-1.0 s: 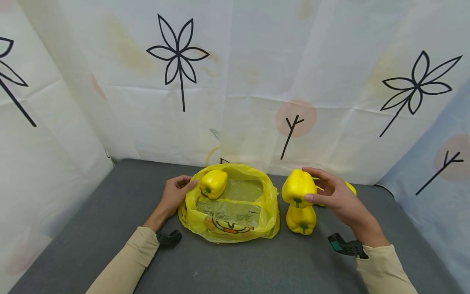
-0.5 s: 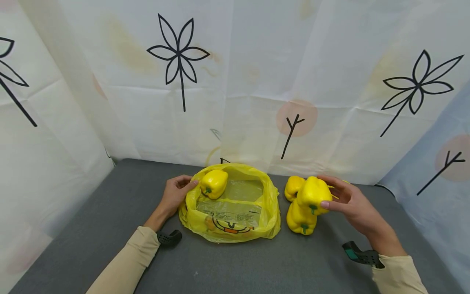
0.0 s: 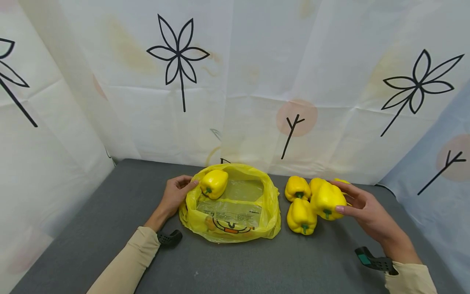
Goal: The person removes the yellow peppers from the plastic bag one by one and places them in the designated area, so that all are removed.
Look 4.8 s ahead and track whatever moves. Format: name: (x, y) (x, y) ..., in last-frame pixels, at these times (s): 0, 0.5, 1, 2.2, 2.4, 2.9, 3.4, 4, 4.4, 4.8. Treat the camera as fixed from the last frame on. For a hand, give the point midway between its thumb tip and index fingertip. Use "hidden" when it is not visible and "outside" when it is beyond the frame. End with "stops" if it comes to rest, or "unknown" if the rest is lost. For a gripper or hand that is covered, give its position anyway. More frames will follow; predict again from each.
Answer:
yellow bell pepper: (328, 201) (333, 208) (332, 212) (328, 217) stops
right hand: (332, 193) (337, 200) (336, 204) (331, 209) (331, 209) (331, 210) (330, 209) (333, 207) (338, 204) (341, 196)

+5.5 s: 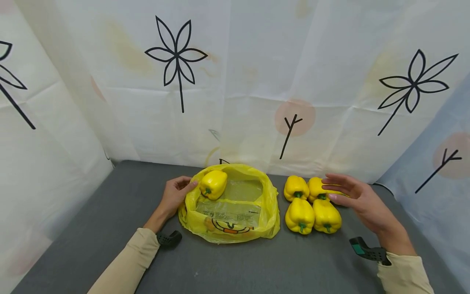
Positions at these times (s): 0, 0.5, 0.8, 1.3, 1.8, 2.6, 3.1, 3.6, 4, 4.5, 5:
right hand: (327, 186) (313, 178) (306, 175) (295, 170) (282, 163) (260, 157) (248, 157) (239, 160) (232, 165) (226, 171) (220, 175)

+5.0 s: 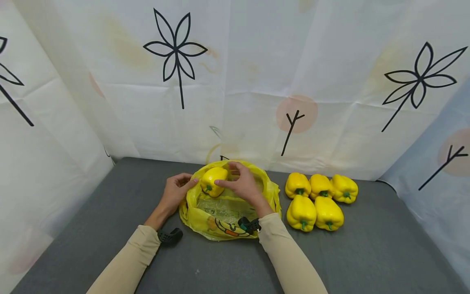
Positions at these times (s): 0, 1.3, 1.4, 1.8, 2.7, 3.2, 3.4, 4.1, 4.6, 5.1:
yellow bell pepper: (214, 181) (214, 181) (214, 181) (216, 181) (220, 173) (223, 168) (225, 166) (231, 163) (241, 161) (251, 164)
right hand: (220, 173) (216, 177) (216, 177) (217, 177) (222, 170) (226, 165) (227, 164) (233, 161) (244, 160) (254, 163)

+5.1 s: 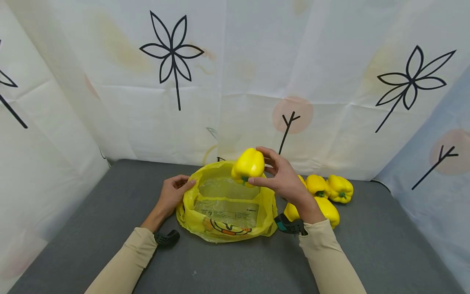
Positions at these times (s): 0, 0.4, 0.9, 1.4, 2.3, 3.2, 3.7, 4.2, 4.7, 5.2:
yellow bell pepper: (248, 165) (260, 168) (274, 172) (284, 174) (311, 179) (343, 184) (350, 188) (356, 195) (357, 200) (357, 203)
right hand: (251, 164) (263, 167) (277, 169) (287, 172) (315, 175) (350, 180) (358, 183) (362, 189) (363, 195) (361, 199)

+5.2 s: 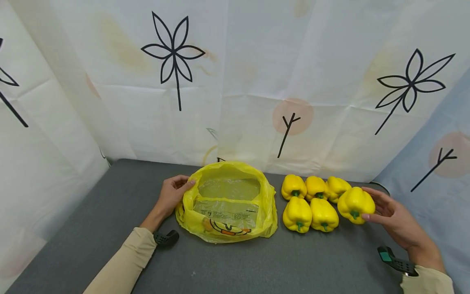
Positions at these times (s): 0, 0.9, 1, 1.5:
yellow bell pepper: (356, 205) (354, 214) (353, 215) hidden
right hand: (360, 201) (356, 209) (355, 210) unknown

